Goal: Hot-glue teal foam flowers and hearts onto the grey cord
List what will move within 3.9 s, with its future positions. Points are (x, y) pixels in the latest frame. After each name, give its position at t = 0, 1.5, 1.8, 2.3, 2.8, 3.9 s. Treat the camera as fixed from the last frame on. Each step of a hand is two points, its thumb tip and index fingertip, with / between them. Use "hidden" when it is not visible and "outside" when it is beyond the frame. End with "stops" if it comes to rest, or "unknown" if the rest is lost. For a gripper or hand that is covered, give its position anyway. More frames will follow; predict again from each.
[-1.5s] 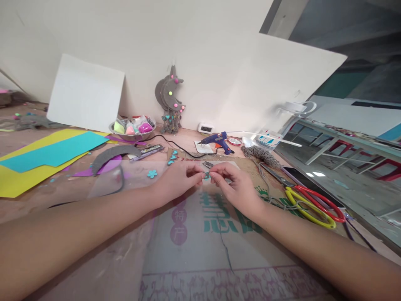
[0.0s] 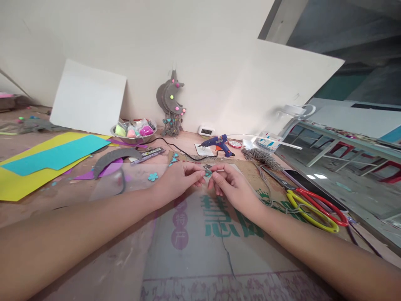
right hand: (213, 174)/(211, 173) (211, 176)/(212, 180) (211, 176)/(212, 181) (211, 176)/(212, 184) (210, 176)/(212, 182) (212, 175)/(212, 181)

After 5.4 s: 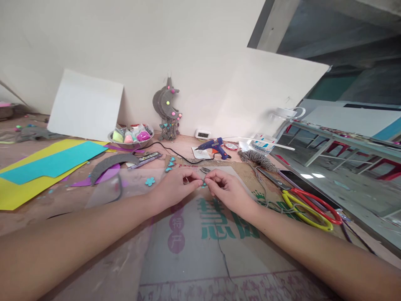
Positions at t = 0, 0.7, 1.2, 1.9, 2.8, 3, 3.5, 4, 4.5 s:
left hand: (201, 182)/(202, 188) (196, 173)/(200, 178) (201, 181)/(201, 187) (202, 182)/(201, 188) (201, 182)/(200, 187) (201, 182)/(199, 186) (199, 183)/(200, 188) (202, 178)/(202, 184) (203, 184)/(203, 183)

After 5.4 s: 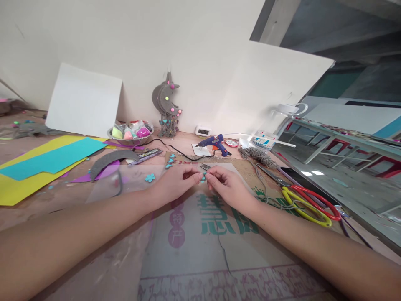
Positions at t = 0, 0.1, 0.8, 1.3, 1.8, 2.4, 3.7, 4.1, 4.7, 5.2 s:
grey cord with teal foam shapes: (203, 178) (203, 177) (202, 173) (203, 173) (208, 185) (212, 185) (206, 175) (205, 173) (199, 170) (201, 173)
blue hot glue gun: (214, 142) (214, 142) (214, 142) (214, 142) (214, 142) (214, 142) (227, 135) (240, 158) (241, 171) (236, 180)
left hand: (202, 176)/(201, 184) (201, 176)/(202, 183) (200, 174)/(199, 178) (199, 175)/(200, 178) (203, 184)/(204, 187) (206, 186)/(207, 189) (204, 175)/(201, 181) (204, 174)/(201, 179) (198, 170)/(195, 175) (198, 172)/(195, 178)
right hand: (206, 176)/(208, 181) (207, 176)/(208, 182) (205, 181)/(203, 183) (210, 172)/(208, 173) (213, 169)/(212, 175) (215, 166)/(215, 170) (222, 142)/(224, 146) (229, 163)/(228, 165) (232, 176)/(232, 180) (226, 187)/(229, 187)

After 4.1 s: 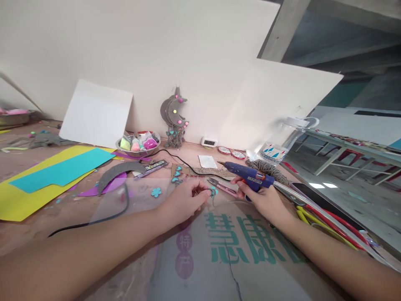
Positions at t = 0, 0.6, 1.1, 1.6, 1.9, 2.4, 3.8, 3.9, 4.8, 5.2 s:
blue hot glue gun: (249, 176) (252, 190) (247, 200) stops
left hand: (212, 193)/(209, 197) (206, 187)/(202, 192) (206, 190)/(202, 195) (205, 189)/(202, 194) stops
right hand: (238, 180)/(236, 181) (243, 195)/(242, 198) (236, 208)/(239, 207) (235, 208)/(241, 210) (234, 207)/(240, 210) (234, 208)/(241, 212) (234, 208)/(239, 209) (234, 208)/(238, 208) stops

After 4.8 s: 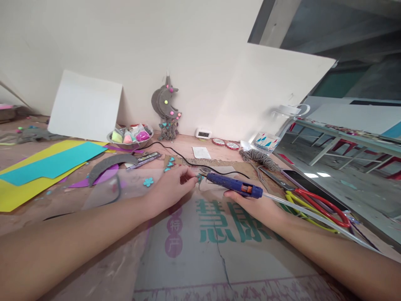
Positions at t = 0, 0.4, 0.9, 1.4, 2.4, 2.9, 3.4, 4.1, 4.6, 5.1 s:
blue hot glue gun: (234, 185) (235, 185) (235, 184) (235, 183) (234, 182) (248, 164) (216, 145) (218, 146) stops
right hand: (225, 190)/(228, 191) (224, 190)/(228, 190) (225, 189)/(228, 190) (224, 190)/(227, 190) (225, 187)/(226, 187) (238, 170)/(234, 178) (214, 148)/(218, 152) (220, 155)/(222, 152) (211, 171)/(215, 172) (208, 184)/(207, 177)

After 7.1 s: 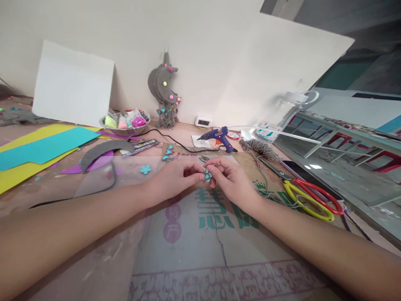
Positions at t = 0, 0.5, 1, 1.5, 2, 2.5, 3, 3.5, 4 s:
right hand: (208, 167)/(205, 169) (209, 167)/(206, 168) (208, 168)/(206, 171) (208, 168)/(205, 170) (206, 173)/(197, 162) (206, 169)/(199, 164) (204, 170)/(204, 167) stops

